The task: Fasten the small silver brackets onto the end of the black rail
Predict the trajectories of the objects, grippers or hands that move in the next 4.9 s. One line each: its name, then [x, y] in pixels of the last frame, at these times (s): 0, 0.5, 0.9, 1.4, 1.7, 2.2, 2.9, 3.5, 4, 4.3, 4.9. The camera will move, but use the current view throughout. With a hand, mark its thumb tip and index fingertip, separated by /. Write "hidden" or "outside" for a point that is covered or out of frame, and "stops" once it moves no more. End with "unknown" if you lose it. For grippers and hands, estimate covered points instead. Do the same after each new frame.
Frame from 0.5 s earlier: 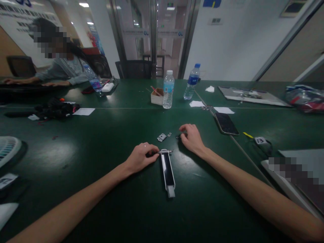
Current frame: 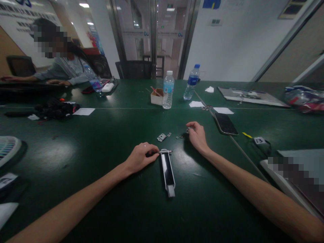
right hand: [192, 130]/[188, 127] [193, 130]/[189, 125] [190, 130]/[188, 126] [173, 152]/[173, 150] [172, 155]/[173, 152] stops

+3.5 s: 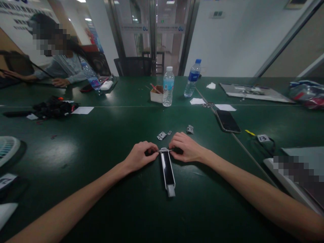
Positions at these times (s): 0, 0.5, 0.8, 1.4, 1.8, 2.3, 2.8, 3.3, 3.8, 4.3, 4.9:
small silver bracket: [161, 136] [161, 136] [161, 136] [161, 136] [161, 136] [161, 136] [158, 135] [159, 134] [156, 137] [150, 144] [151, 153]
left hand: [157, 154]/[158, 152] [158, 155]/[159, 152] [157, 154]/[158, 152] [157, 154]/[158, 151] [157, 154]/[157, 152] [157, 153]/[155, 151] [156, 152]/[157, 152] [157, 152]/[157, 152] [157, 148]/[155, 146] [149, 141]/[151, 136] [153, 145]/[155, 147]
right hand: [172, 153]/[172, 151] [172, 153]/[171, 151] [172, 153]/[171, 151] [171, 153]/[171, 152] [168, 152]/[167, 152] [168, 154]/[167, 152] [166, 153]/[161, 141] [163, 150]/[160, 135] [165, 160]/[158, 136] [171, 146]/[167, 143] [169, 149]/[170, 152]

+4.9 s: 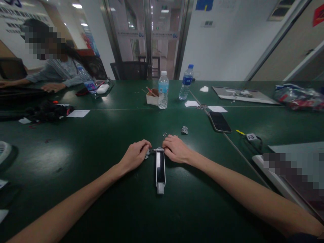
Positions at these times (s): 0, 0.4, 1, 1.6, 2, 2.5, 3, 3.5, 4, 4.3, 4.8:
black rail with silver edges: [160, 170] [160, 170] [162, 170] [165, 170] [164, 170] [162, 166] [162, 165] [161, 164] [158, 165] stops
small silver bracket: [147, 153] [149, 153] [151, 150] [149, 151] [150, 149] [150, 149] [151, 148] [151, 147] [149, 149] [148, 150] [145, 148]
left hand: [149, 145]/[151, 148] [149, 147]/[153, 147] [152, 152]/[156, 143] [150, 154]/[153, 146] [149, 153]/[148, 153] [149, 152]/[149, 153] [149, 152]/[148, 154] [150, 152]/[149, 154] [150, 155]/[150, 154] [150, 155]/[149, 154] [147, 149]/[148, 147]
right hand: [165, 149]/[166, 152] [165, 149]/[165, 152] [164, 148]/[163, 151] [164, 149]/[164, 151] [162, 150]/[165, 153] [163, 147]/[166, 151] [163, 145]/[166, 150] [163, 145]/[166, 150] [162, 147]/[165, 151] [161, 147]/[163, 150] [161, 146]/[160, 146]

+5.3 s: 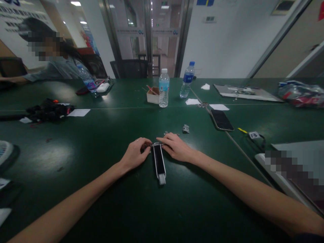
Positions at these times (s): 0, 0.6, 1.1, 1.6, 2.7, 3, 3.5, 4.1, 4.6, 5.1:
small silver bracket: [186, 128] [186, 128] [183, 130] [171, 146] [169, 148] stops
right hand: [163, 147]/[157, 140] [182, 127]/[182, 121] [180, 128]/[182, 127] [168, 151]/[169, 149] [169, 148]/[166, 146] [176, 137]/[171, 138] [176, 138]/[173, 137] [174, 140]/[173, 140] [175, 139]/[173, 139] [179, 134]/[178, 135]

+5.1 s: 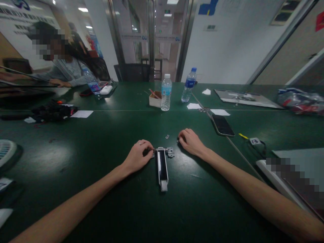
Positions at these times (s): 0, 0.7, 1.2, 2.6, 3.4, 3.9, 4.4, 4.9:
tiny metal washer: [167, 138] [167, 138] [167, 138] [169, 137] [155, 150] [148, 152] [141, 154] [141, 153]
left hand: [152, 151]/[153, 152] [152, 151]/[153, 151] [152, 151]/[153, 152] [152, 149]/[153, 147] [153, 155]/[154, 149] [151, 151]/[152, 151] [141, 150]/[144, 148] [140, 155]/[140, 155]
right hand: [180, 137]/[179, 139] [172, 149]/[170, 150] [171, 151]/[169, 150] [171, 137]/[171, 138] [159, 156]/[155, 153] [176, 141]/[175, 141] stops

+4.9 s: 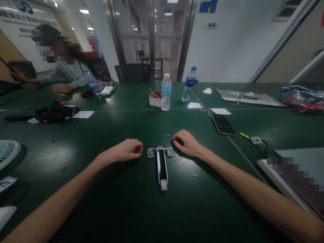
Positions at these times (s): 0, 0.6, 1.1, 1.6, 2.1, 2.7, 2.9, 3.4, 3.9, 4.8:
tiny metal washer: [141, 153] hidden hidden [156, 153] [160, 150] [160, 152] stops
left hand: [140, 154]/[140, 154] [140, 155]/[141, 155] [144, 152]/[146, 151] [150, 159]/[156, 161] [156, 152]/[151, 145] [157, 153]/[148, 147] [159, 154]/[149, 148] [159, 156]/[153, 152] stops
right hand: [174, 142]/[173, 142] [175, 142]/[173, 141] [175, 139]/[173, 139] [156, 157]/[156, 154] [165, 150]/[165, 151] [163, 155]/[165, 157] [163, 154]/[164, 157] [162, 154]/[164, 156] [163, 153]/[165, 156] [163, 153]/[162, 156]

